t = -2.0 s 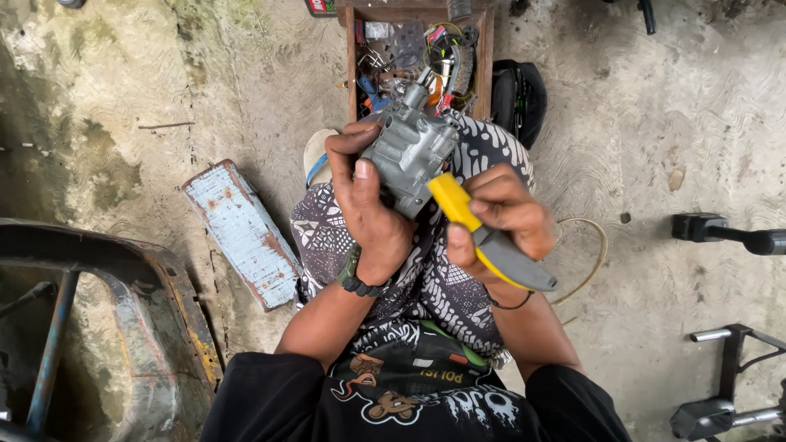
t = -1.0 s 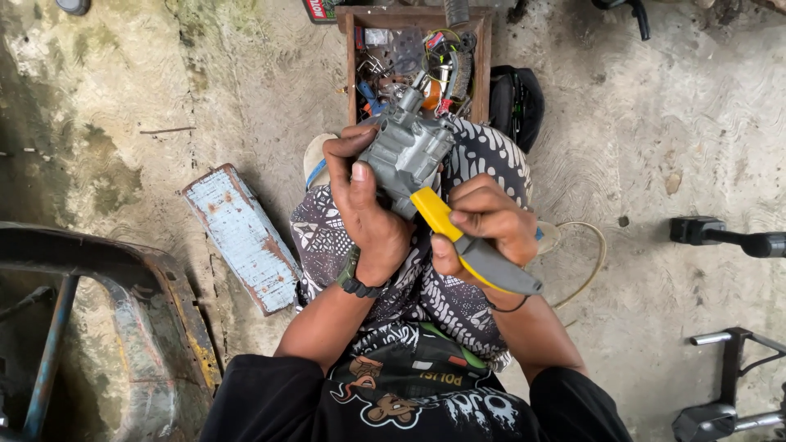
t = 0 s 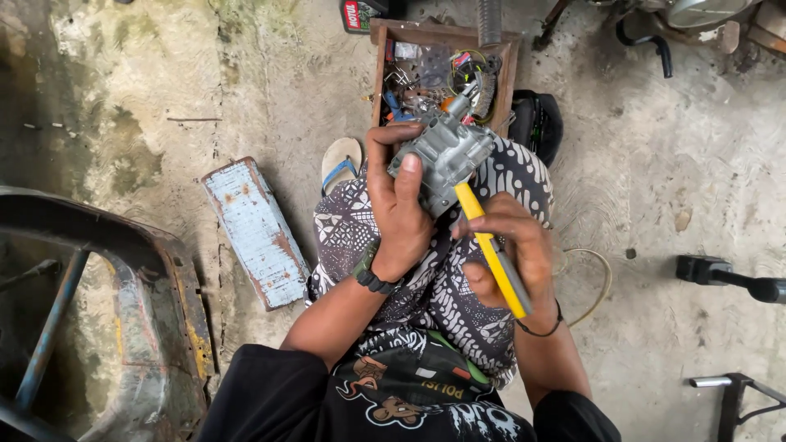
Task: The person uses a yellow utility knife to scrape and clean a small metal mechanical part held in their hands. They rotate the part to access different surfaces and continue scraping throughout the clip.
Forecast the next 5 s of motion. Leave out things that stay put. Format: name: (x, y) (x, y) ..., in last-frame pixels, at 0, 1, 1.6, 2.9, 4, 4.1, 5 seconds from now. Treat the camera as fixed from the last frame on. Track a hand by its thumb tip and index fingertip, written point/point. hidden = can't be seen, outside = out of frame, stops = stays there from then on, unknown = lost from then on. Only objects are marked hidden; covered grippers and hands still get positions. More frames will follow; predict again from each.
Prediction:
yellow utility knife: (491, 249) (515, 231) (514, 182) (520, 177) (511, 167) (489, 176) (503, 166)
left hand: (408, 151)/(414, 134) (403, 163)/(421, 142) (411, 173)/(420, 150) (413, 172)/(419, 149) (409, 172)/(416, 151) (407, 171)/(415, 150) (413, 175)/(418, 154)
right hand: (463, 266)/(471, 222) (510, 242)/(507, 220) (496, 180)/(508, 171) (492, 170)/(515, 174) (487, 175)/(511, 174) (476, 186)/(500, 185) (489, 172)/(515, 179)

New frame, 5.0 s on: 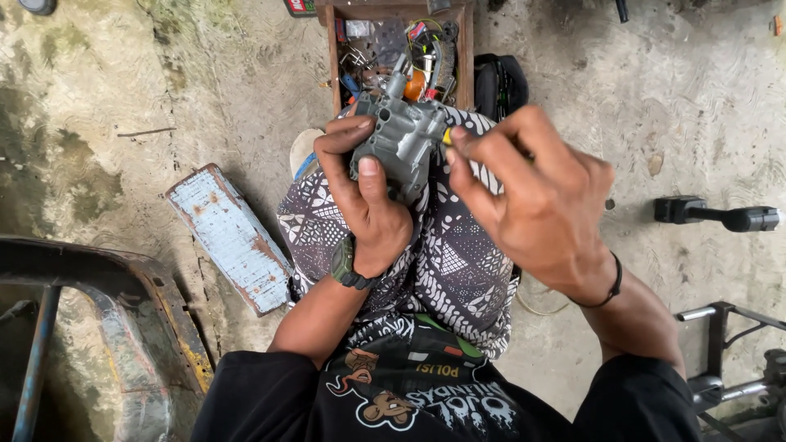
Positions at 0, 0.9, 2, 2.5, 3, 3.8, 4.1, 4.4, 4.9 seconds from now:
gray metal carburetor: (400, 141) (398, 141) (404, 146) (408, 144) (416, 147) (433, 142) (446, 147) (460, 150) (421, 156)
yellow utility knife: (457, 139) (442, 151) (503, 175) (523, 168) (513, 182) (528, 173) (540, 168) (542, 174) (483, 155)
left hand: (362, 161)/(367, 138) (358, 162)/(366, 138) (370, 171)/(378, 145) (388, 172)/(388, 150) (400, 179)/(401, 156) (408, 153)/(420, 132) (428, 151)/(434, 134) (448, 156)/(453, 141) (400, 127)/(412, 120)
right hand: (444, 147)/(472, 151) (433, 162)/(458, 163) (442, 170)/(464, 172) (452, 158)/(482, 161) (456, 169)/(481, 187) (472, 156)/(497, 183) (474, 160)/(506, 163) (490, 170)/(511, 171) (439, 196)/(451, 104)

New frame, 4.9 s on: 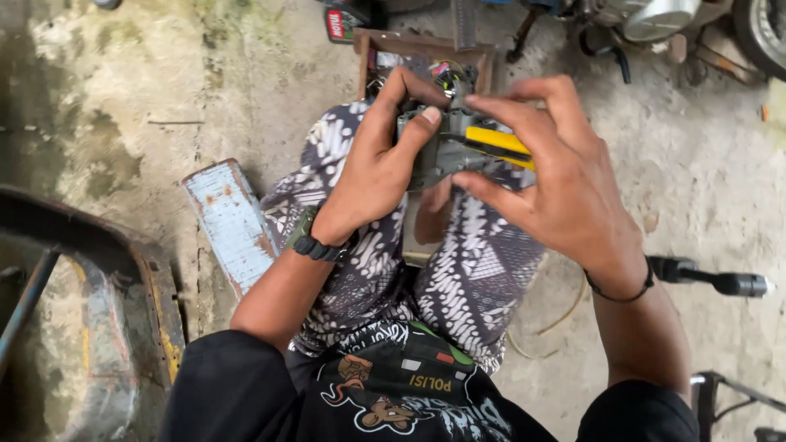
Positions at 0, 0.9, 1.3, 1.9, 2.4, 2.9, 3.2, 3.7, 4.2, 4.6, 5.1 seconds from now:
gray metal carburetor: (445, 138) (423, 56) (428, 65) (408, 82) (415, 85) (413, 87) (414, 88) (414, 90) (416, 89) (413, 90) (404, 84)
yellow utility knife: (499, 145) (492, 74) (532, 30) (473, 49) (458, 58) (451, 73) (517, 67) (492, 72) (467, 77) (448, 81) (495, 87)
left hand: (431, 107)/(441, 107) (378, 37)/outside (399, 48)/(422, 5) (379, 75)/(392, 35) (386, 77)/(396, 38) (388, 80)/(397, 41) (387, 83)/(395, 41) (389, 85)/(397, 43) (394, 84)/(392, 43) (393, 85)/(393, 42) (373, 91)/(374, 34)
right hand: (455, 178)/(476, 98) (405, 136)/outside (516, 37)/(520, 5) (470, 46)/(477, 47) (457, 53)/(469, 53) (451, 69)/(471, 70) (450, 67)/(474, 64) (448, 77)/(475, 68) (452, 77)/(474, 69) (446, 81)/(469, 77) (464, 82)/(489, 80)

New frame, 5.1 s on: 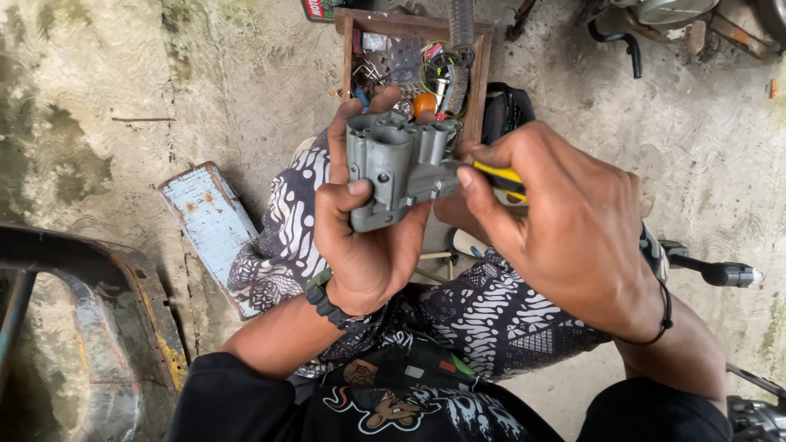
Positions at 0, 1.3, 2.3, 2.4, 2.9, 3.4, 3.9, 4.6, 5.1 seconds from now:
gray metal carburetor: (397, 168) (431, 151) (433, 157) (433, 157) (430, 157) (429, 155) (425, 155) (413, 153) (410, 154)
yellow utility knife: (501, 179) (545, 165) (474, 173) (475, 170) (478, 157) (563, 171) (554, 174) hidden hidden
left hand: (361, 183)/(359, 106) (394, 149)/(393, 95) (421, 163)/(395, 99) (421, 163)/(394, 100) (419, 163)/(391, 100) (417, 162)/(389, 100) (410, 161)/(387, 99) (392, 158)/(372, 95) (388, 160)/(369, 97)
right hand: (466, 172)/(494, 168) (512, 182)/(516, 108) (469, 183)/(497, 188) (479, 165)/(510, 166) (480, 159)/(507, 173) (477, 159)/(508, 172) (469, 167)/(503, 176) (462, 167)/(493, 164) (460, 161)/(492, 159)

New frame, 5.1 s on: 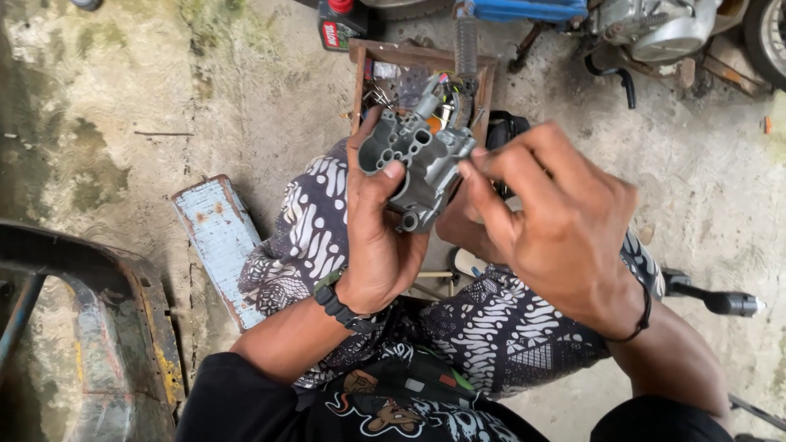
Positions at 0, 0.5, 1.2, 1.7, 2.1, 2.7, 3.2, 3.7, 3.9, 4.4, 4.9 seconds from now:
yellow utility knife: hidden (462, 163) (508, 185) (473, 163) (472, 171) (503, 195) (489, 185) (488, 187) (500, 197) (498, 193) (497, 188)
left hand: (394, 165)/(379, 111) (394, 165)/(378, 108) (379, 154)/(390, 106) (385, 155)/(389, 110) (386, 154)/(389, 109) (379, 154)/(389, 108) (380, 152)/(394, 107) (382, 153)/(414, 116) (377, 156)/(388, 110) (380, 153)/(426, 123) (376, 151)/(391, 110)
right hand: (461, 167)/(490, 167) (459, 170)/(490, 180) (485, 186)/(488, 157) (480, 178)/(493, 174) (474, 189)/(490, 177) (465, 202)/(472, 199) (465, 201)/(480, 190) (463, 200)/(476, 186) (458, 206)/(476, 202) (461, 202)/(474, 185) (474, 185)/(489, 176)

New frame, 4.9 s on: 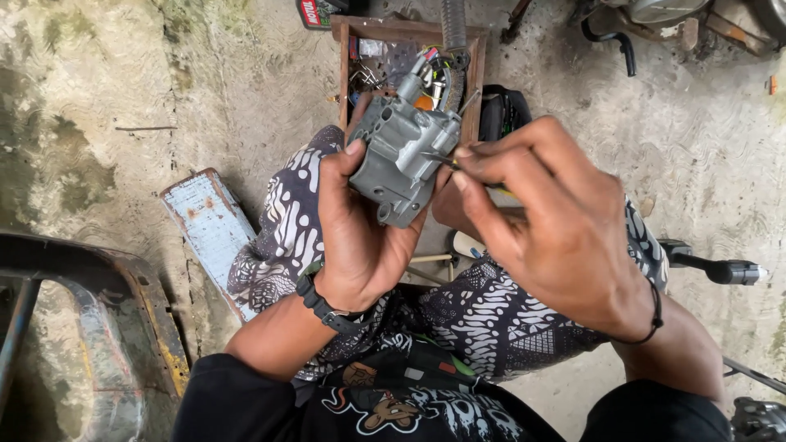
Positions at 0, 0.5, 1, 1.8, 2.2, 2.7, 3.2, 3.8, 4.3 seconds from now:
gray metal carburetor: (403, 155) (407, 156) (421, 172) (486, 183) (513, 107) (460, 84) (429, 80) (408, 78) (396, 80)
yellow utility knife: (485, 179) (530, 161) (518, 148) (577, 134) (737, 94) (553, 151) (524, 105) (490, 136) (484, 133)
left hand: (355, 144)/(371, 97) (345, 131)/(425, 108) (361, 140)/(406, 122) (455, 150)/(489, 122) (509, 76)/(533, 28) (400, 31)/outside (379, 28)/outside (357, 36)/outside (342, 37)/outside
right hand: (461, 177)/(477, 166) (464, 179)/(489, 97) (456, 156)/(469, 123) (495, 152)/(519, 115) (718, 64)/(707, 4) (509, 145)/(535, 121) (483, 97)/(500, 85) (439, 113)/(465, 112) (434, 108)/(466, 110)

